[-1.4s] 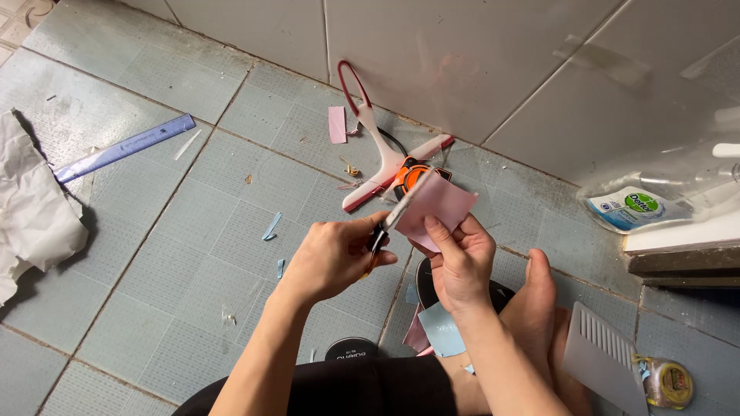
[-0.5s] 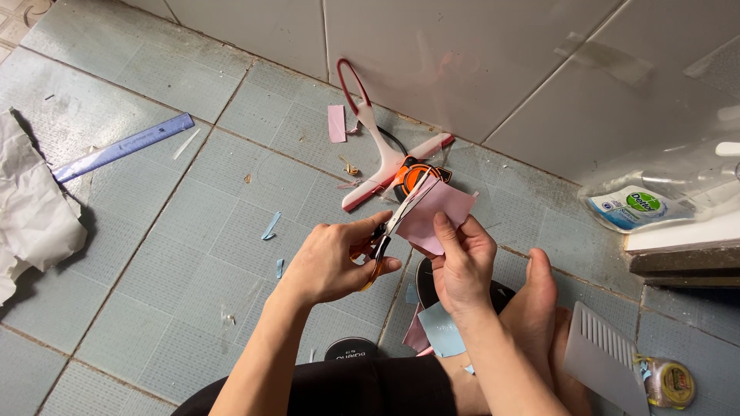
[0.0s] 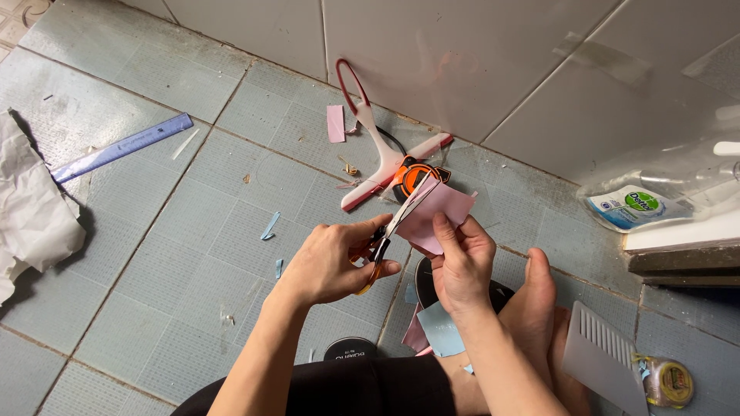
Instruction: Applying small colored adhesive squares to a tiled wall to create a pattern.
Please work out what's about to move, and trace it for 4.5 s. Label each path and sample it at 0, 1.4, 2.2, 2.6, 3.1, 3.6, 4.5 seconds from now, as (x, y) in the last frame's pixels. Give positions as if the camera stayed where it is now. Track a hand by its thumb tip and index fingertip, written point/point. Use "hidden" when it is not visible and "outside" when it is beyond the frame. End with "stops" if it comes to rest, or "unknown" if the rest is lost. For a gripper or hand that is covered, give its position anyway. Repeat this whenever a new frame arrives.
orange-handled scissors: (383, 236) (356, 227) (382, 252) (381, 251) (381, 248) (381, 247) (369, 240)
pink adhesive square: (436, 215) (428, 201) (455, 204) (450, 207) (450, 207) (450, 205) (451, 201)
left hand: (397, 271)/(388, 215) (376, 253)/(348, 245) (398, 283)/(384, 231) (396, 279)/(387, 242) (392, 274)/(386, 235) (393, 276)/(385, 228) (383, 266)/(367, 216)
right hand: (443, 218)/(434, 208) (438, 202)/(424, 199) (446, 196)/(444, 194) (445, 199)/(442, 198) (444, 197)/(443, 199) (444, 199)/(442, 199) (449, 192)/(448, 197)

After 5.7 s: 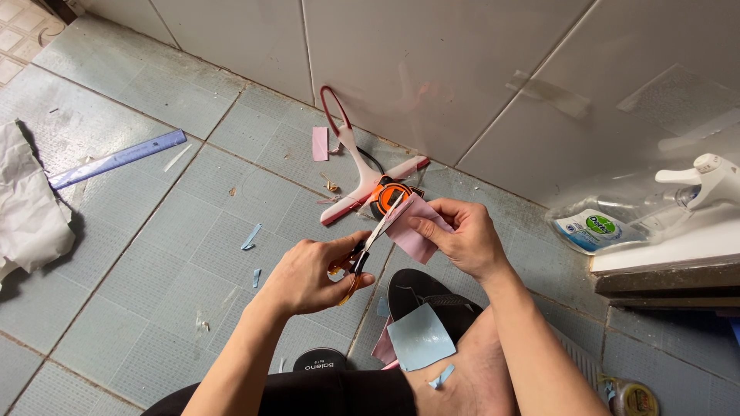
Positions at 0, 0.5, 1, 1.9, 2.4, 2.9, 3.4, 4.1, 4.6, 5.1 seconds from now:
orange-handled scissors: (360, 254) (361, 252) (359, 251) (359, 258) (359, 254) (359, 254) (344, 235) (337, 267) hidden hidden
pink adhesive square: (417, 228) (418, 227) (419, 228) (413, 231) (407, 238) (404, 239) (405, 237) (410, 204) (379, 260) (468, 185)
left hand: (371, 279)/(368, 228) (370, 276)/(372, 234) (365, 276)/(370, 237) (368, 285)/(371, 231) (367, 281)/(372, 232) (367, 276)/(373, 234) (350, 253)/(350, 230) (319, 271)/(327, 267) (373, 277)/(371, 266) unknown
right hand: (413, 222)/(414, 221) (413, 221)/(414, 222) (414, 221)/(414, 219) (408, 226)/(408, 222) (403, 233)/(400, 225) (400, 235)/(400, 226) (404, 229)/(402, 228) (424, 229)/(418, 190) (409, 273)/(377, 244) (506, 183)/(499, 174)

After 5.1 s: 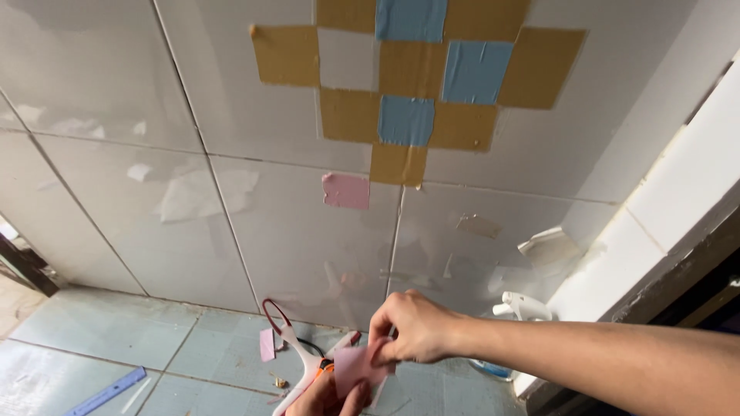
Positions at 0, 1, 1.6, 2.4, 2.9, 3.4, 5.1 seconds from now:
pink adhesive square: (360, 366) (456, 244) (465, 236) (465, 236) stops
right hand: (379, 361)/(378, 355) (475, 237)/(487, 239) (483, 230)/(498, 235) (482, 227)/(497, 232) (482, 225)/(496, 232) (480, 225)/(496, 231) (481, 220)/(499, 224)

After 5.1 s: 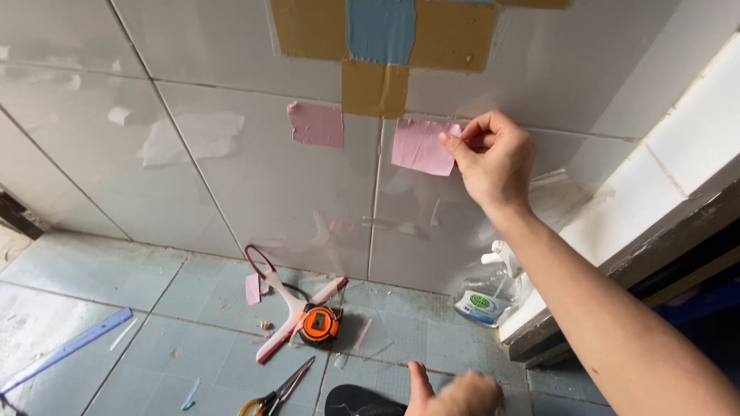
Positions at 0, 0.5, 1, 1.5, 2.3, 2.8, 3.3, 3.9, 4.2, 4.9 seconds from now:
white slotted plastic scraper: hidden (373, 146) (378, 120) (369, 121) (329, 129) (380, 128) (360, 120) (376, 128) (383, 132) (416, 143)

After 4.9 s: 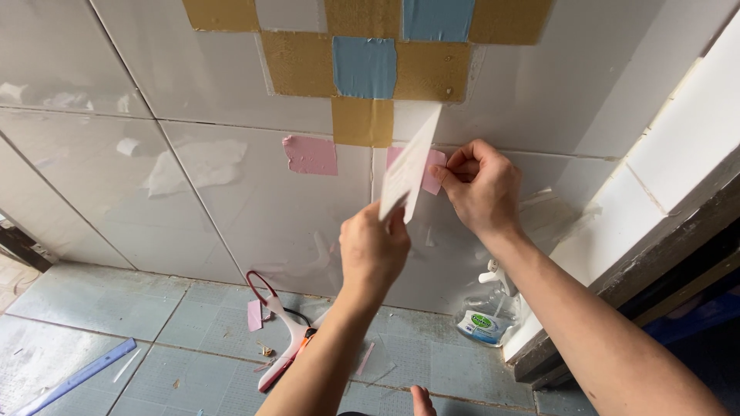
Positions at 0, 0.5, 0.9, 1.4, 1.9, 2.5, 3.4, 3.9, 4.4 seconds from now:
white slotted plastic scraper: (407, 170) (377, 174) (414, 158) (427, 161) (432, 153) (414, 186) (433, 195) (428, 193) (440, 194)
left hand: (400, 210)/(394, 213) (382, 214)/(377, 206) (422, 197)/(416, 176) (424, 206)/(424, 164) (456, 175)/(437, 151) (421, 217)/(411, 170) (432, 232)/(422, 179) (437, 232)/(414, 179) (454, 231)/(427, 181)

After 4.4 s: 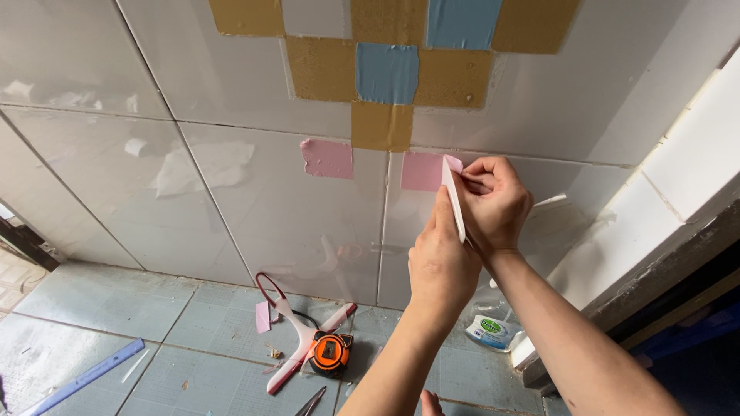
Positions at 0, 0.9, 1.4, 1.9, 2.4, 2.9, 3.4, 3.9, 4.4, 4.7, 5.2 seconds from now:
left hand: (467, 235)/(441, 186) (470, 234)/(443, 187) (465, 239)/(445, 181) (455, 242)/(443, 184) (460, 243)/(449, 184) (458, 242)/(450, 183) (458, 240)/(448, 182) (459, 239)/(451, 181) (457, 242)/(453, 183) (455, 242)/(453, 188) (448, 238)/(449, 190)

